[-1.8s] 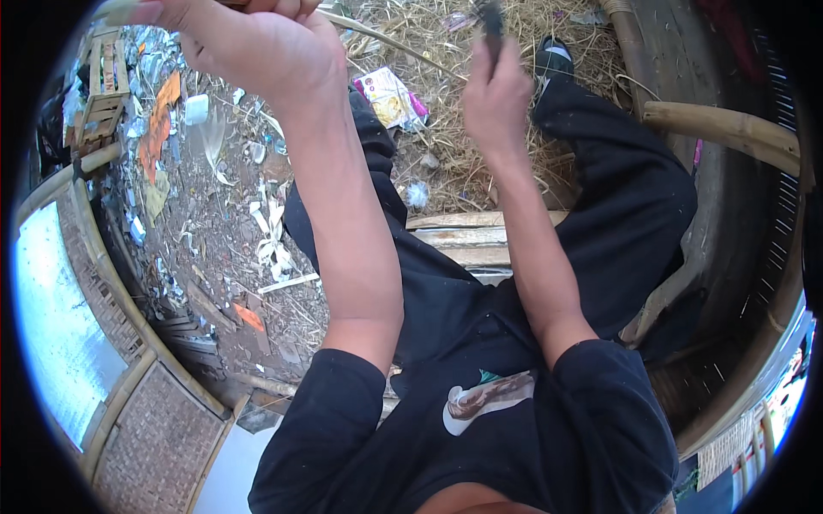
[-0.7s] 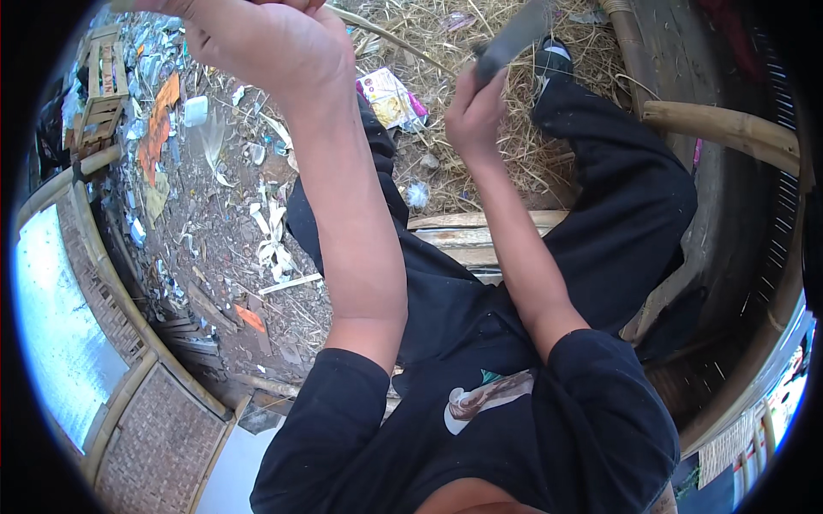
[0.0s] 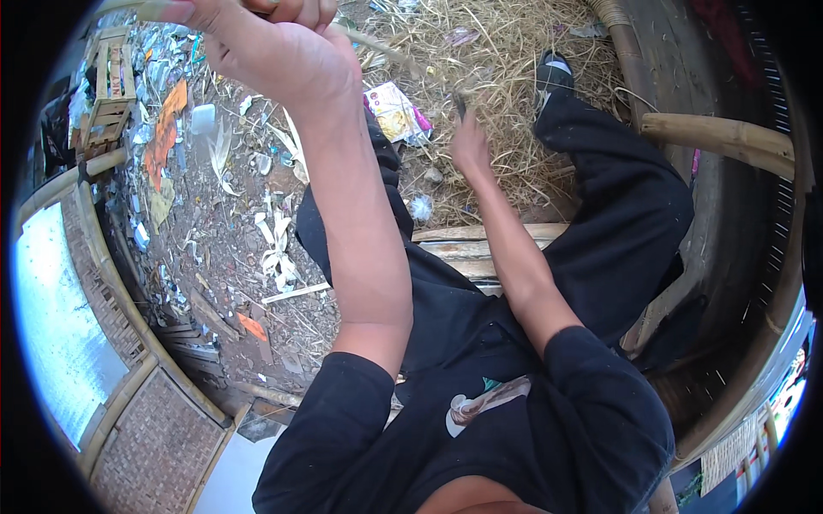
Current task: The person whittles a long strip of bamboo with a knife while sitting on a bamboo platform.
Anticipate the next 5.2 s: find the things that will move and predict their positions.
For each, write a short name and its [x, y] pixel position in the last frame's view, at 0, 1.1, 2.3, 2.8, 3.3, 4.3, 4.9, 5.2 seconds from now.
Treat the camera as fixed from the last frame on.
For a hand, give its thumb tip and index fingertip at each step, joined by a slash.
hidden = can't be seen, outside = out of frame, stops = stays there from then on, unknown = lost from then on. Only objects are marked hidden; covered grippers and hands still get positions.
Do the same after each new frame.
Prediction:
long pale bamboo strip: [339, 28] [338, 28] [303, 63] [299, 66] [299, 63] [253, 34] [261, 28] [279, 8]
knife with dark handle: [460, 103] [538, 26] [509, 61] [464, 14] [434, 51] [503, 32] [464, 32] [442, 69]
left hand: [156, 32]/[285, 3] [155, 19]/[266, 17] [152, 66]/[252, 48] [136, 107]/[231, 77] [144, 118]/[232, 84] [173, 63]/[279, 54] [179, 62]/[284, 55] [192, 37]/[299, 36]
right hand: [470, 114]/[482, 114] [508, 54]/[502, 63] [518, 82]/[529, 87] [480, 58]/[481, 66] [454, 104]/[457, 107] [457, 89]/[460, 91] [466, 79]/[467, 81] [460, 107]/[470, 105]

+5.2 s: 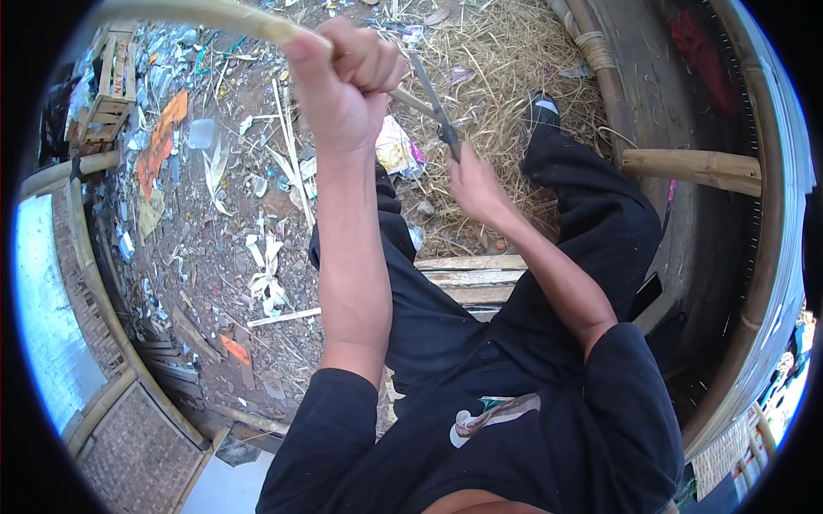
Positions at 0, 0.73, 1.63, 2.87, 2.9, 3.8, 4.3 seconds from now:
long pale bamboo strip: [329, 46] [330, 46] [282, 60] [298, 50] [299, 50] [291, 57] [292, 56]
knife with dark handle: [438, 111] [445, 122] [474, 86] [436, 116] [436, 114] [446, 120] [456, 125]
left hand: [255, 56]/[335, 74] [255, 56]/[333, 73] [217, 64]/[289, 78] unknown
right hand: [454, 147]/[463, 145] [459, 153]/[464, 156] [478, 129]/[488, 81] [454, 152]/[456, 98] [457, 154]/[459, 98] [467, 161]/[458, 117] [462, 147]/[470, 146]

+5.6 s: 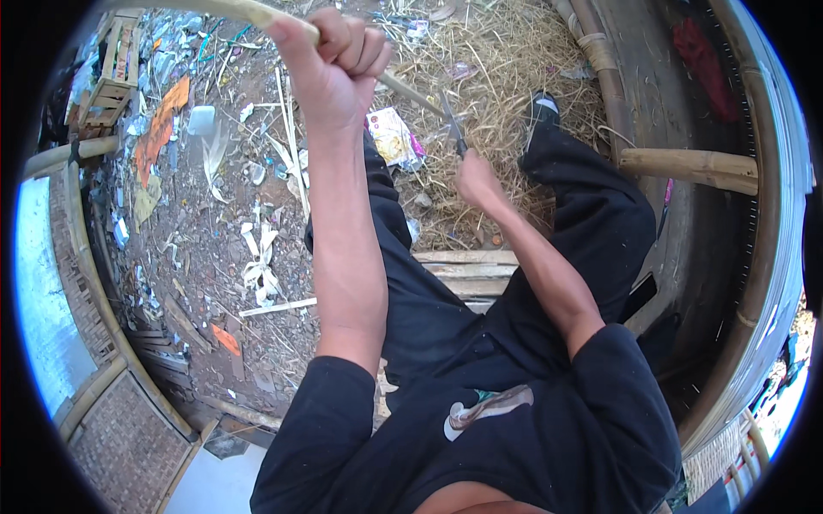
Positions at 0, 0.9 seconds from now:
long pale bamboo strip: [316, 35] [397, 82]
knife with dark handle: [454, 125] [438, 101]
left hand: [242, 31]/[315, 52] [268, 15]/[333, 49]

